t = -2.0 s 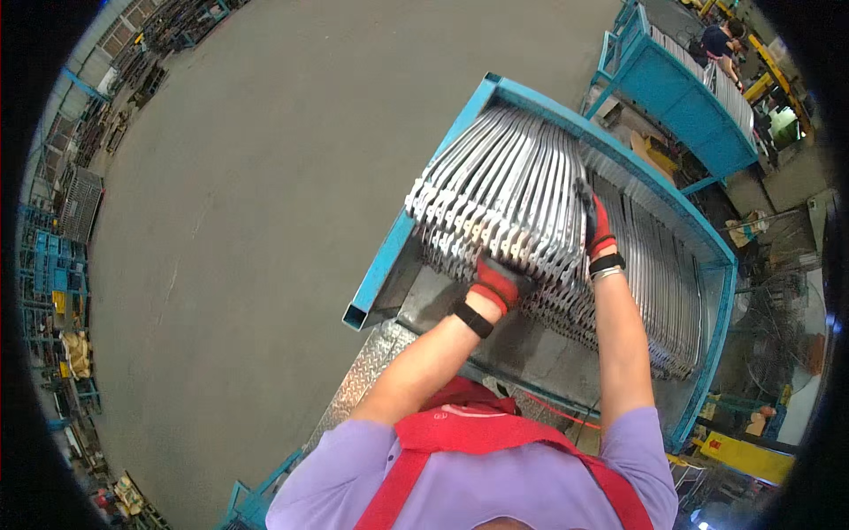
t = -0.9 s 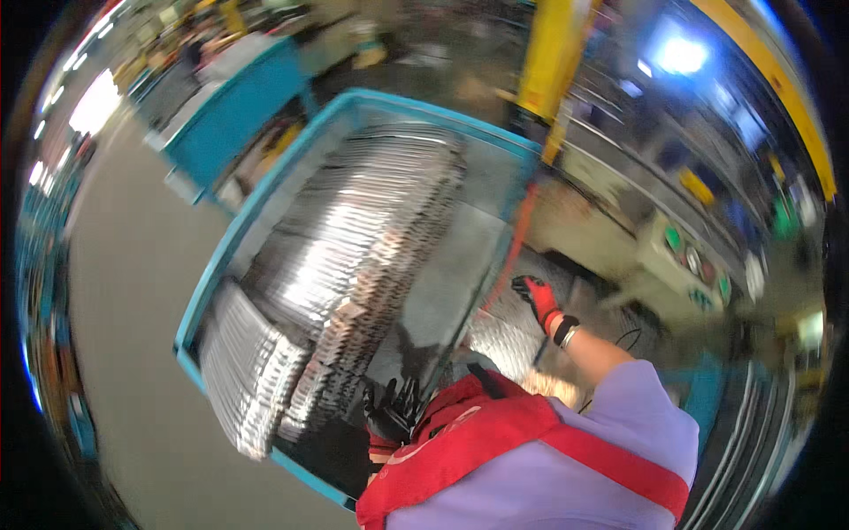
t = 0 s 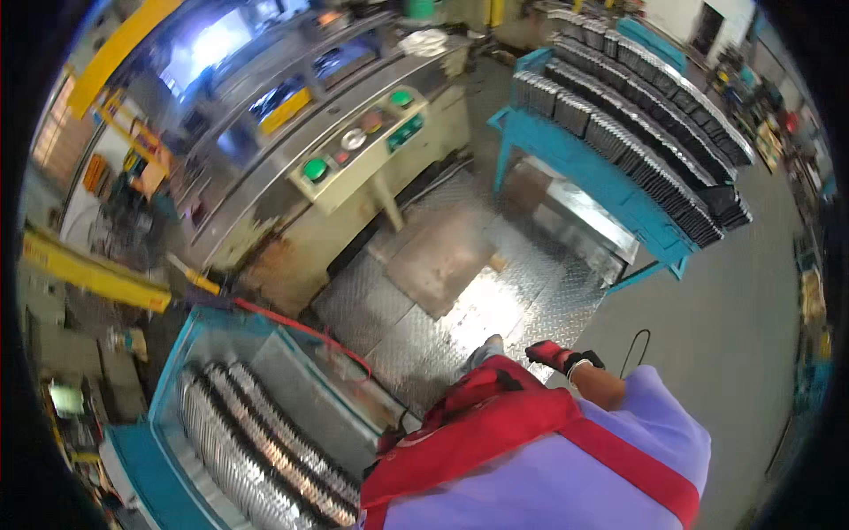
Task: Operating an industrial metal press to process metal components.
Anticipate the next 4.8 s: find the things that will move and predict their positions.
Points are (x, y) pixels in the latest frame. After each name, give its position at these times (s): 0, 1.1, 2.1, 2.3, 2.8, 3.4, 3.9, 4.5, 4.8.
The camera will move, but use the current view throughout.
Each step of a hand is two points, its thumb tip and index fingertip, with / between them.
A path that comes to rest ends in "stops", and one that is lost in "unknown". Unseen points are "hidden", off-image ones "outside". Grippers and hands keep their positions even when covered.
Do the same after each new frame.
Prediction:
stack of stamped metal brackets: (723, 205) (723, 205) (729, 207) (731, 209) (727, 213) (721, 211) (712, 202) (678, 207) (675, 212)
left hand: (397, 427)/(399, 425) (579, 212)/(583, 210) (736, 234)/(749, 222) (735, 231)/(748, 219) (738, 230)/(746, 227) (739, 208)/(733, 217) (699, 197)/(699, 189) (646, 219)/(637, 204) (660, 222)/(649, 202)
right hand: (527, 351)/(529, 358) (593, 310)/(587, 309) (731, 246)/(717, 228) (731, 249)/(714, 231) (727, 246)/(720, 228) (732, 227)/(726, 208) (722, 222)/(706, 212) (655, 255)/(658, 240) (693, 209)/(679, 207)

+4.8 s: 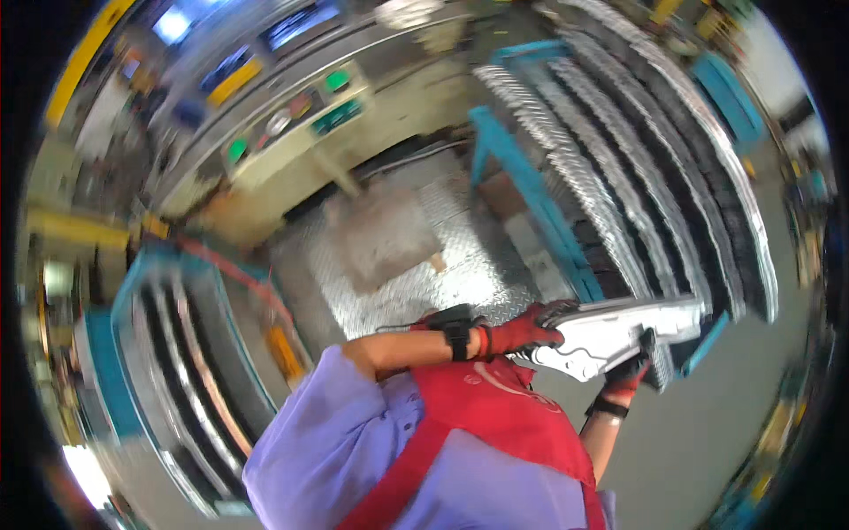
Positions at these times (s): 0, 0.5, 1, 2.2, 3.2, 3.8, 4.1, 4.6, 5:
stack of stamped metal brackets: (610, 334) (561, 255) (343, 136) (335, 59) (335, 41) stops
left hand: (561, 345)/(574, 306) (462, 309)/(468, 250) (288, 202)/(289, 171) (284, 91)/(278, 88) (289, 46)/(298, 32) (392, 61)/(411, 62) (445, 99)/(456, 97) (494, 112)/(495, 104) (492, 114)/(497, 105)
right hand: (648, 336)/(633, 322) (598, 275)/(590, 263) (391, 136)/(385, 136) (357, 57)/(356, 74) (294, 102)/(294, 99) (379, 108)/(380, 106) (470, 160)/(466, 158) (506, 152)/(518, 163) (519, 157)/(522, 167)

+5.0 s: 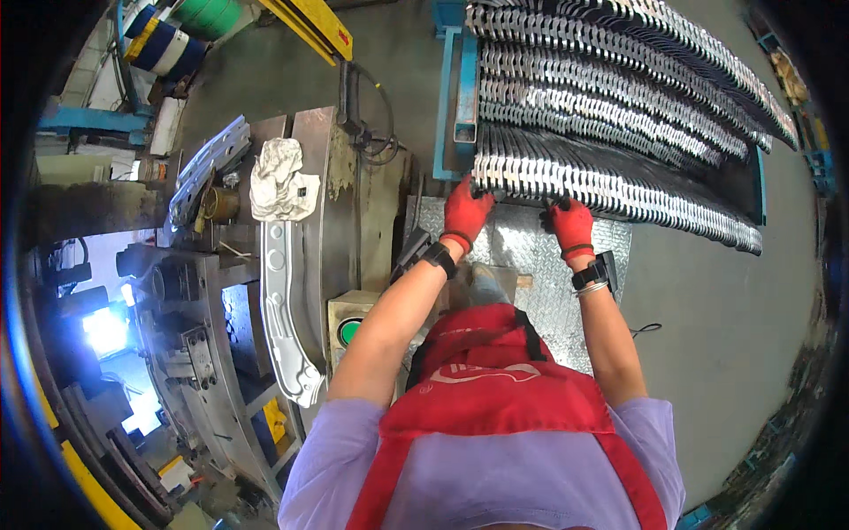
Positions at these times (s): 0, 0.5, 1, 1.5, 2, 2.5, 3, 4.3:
stack of stamped metal brackets: (501, 170) (509, 152) (515, 157) (514, 156) (518, 165) (516, 166) (525, 166) (464, 235)
left hand: (491, 195)/(476, 175) (487, 154)/(474, 145) (503, 163)/(471, 147) (512, 165)/(472, 147) (502, 154)/(475, 143) (493, 132)/(474, 131) (516, 145)/(470, 130) (473, 313)/(404, 239)
right hand: (551, 205)/(557, 207) (545, 149)/(555, 130) (548, 188)/(558, 141) (542, 186)/(555, 139) (552, 204)/(563, 172) (527, 170)/(540, 134) (540, 130)/(527, 122) (487, 183)/(455, 179)

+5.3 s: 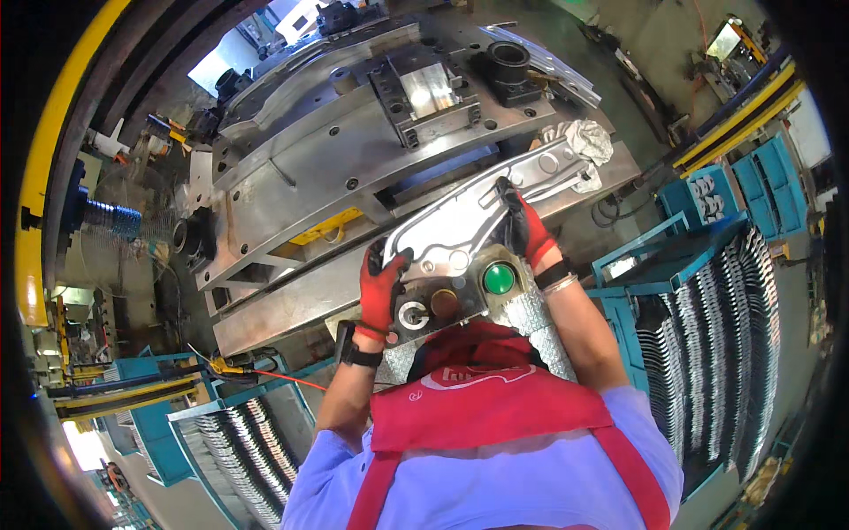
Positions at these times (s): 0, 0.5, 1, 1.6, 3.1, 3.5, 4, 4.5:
short thin metal rod: (281, 174) (281, 174) hidden hidden (219, 97) (221, 103) (229, 124) (240, 151)
left hand: (401, 257)/(392, 238) (408, 238)/(388, 216) (416, 252)/(382, 232) (378, 282)/(339, 280) (345, 288)/(327, 277) (342, 286)/(327, 278) (340, 286)/(326, 280) (348, 289)/(332, 279)
right hand: (511, 187)/(493, 186) (514, 193)/(514, 210) (524, 207)/(509, 228) (431, 197)/(428, 180) (230, 86)/(231, 76) (223, 84)/(225, 76) (242, 94)/(241, 82) (255, 117)/(253, 102)

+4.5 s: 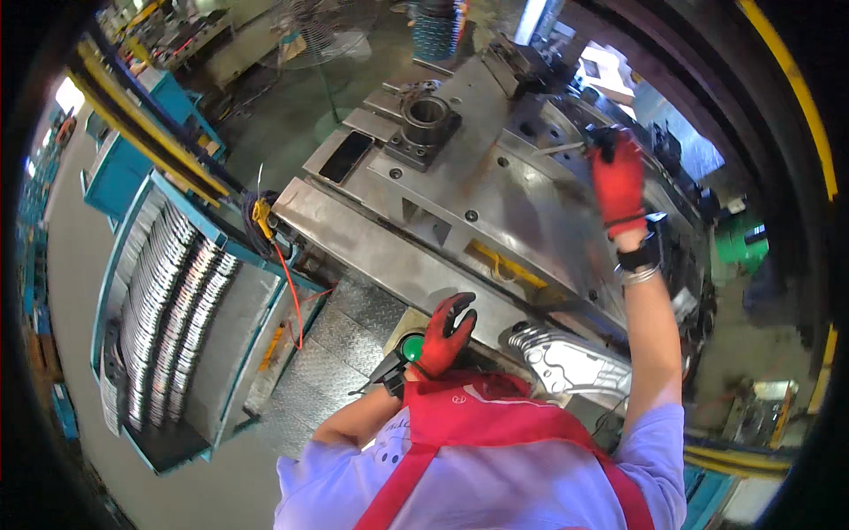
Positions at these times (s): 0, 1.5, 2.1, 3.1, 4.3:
short thin metal rod: (560, 148) (552, 207) stops
long thin oil brush: hidden (681, 323) (687, 333) (722, 336) (601, 149)
left hand: (470, 319)/(465, 296) (475, 366)/(485, 342) (481, 350)/(484, 331) (492, 347)/(495, 330) (445, 331)/(439, 308)
right hand: (590, 144)/(602, 135) (682, 335)/(680, 339) (687, 350)/(686, 354) (724, 389)/(722, 375) (635, 144)/(634, 139)

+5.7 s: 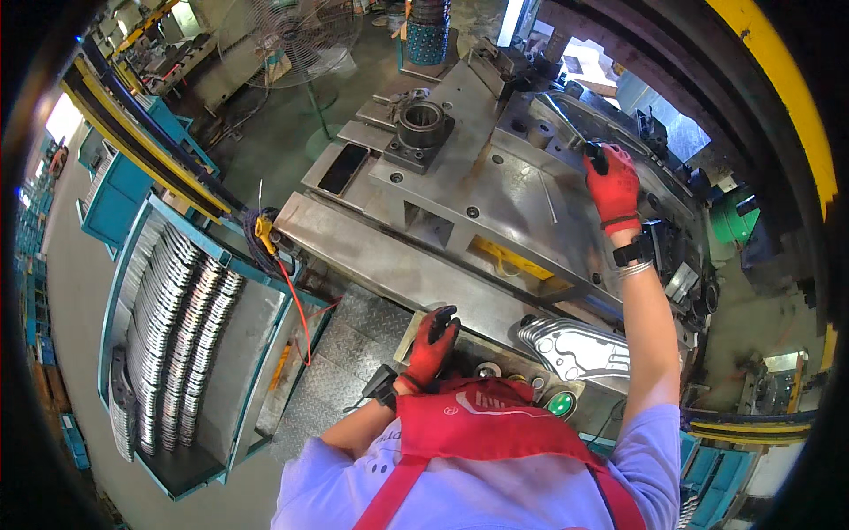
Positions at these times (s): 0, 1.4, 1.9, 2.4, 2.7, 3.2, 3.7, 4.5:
long thin oil brush: (568, 122) (631, 182) (709, 369) (679, 303) hidden hidden hidden hidden
left hand: (453, 329)/(447, 309) (455, 339)/(456, 323) (484, 327)/(489, 313) (454, 355)/(456, 338) (461, 361)/(452, 347) (511, 354)/(503, 345) (534, 364)/(533, 346) (540, 368)/(545, 329)
right hand: (585, 156)/(596, 150) (649, 252)/(660, 244) (701, 395)/(701, 391) (685, 309)/(682, 313) (680, 342)/(681, 340) (633, 341)/(637, 334) (675, 366)/(677, 362) (606, 380)/(631, 344)

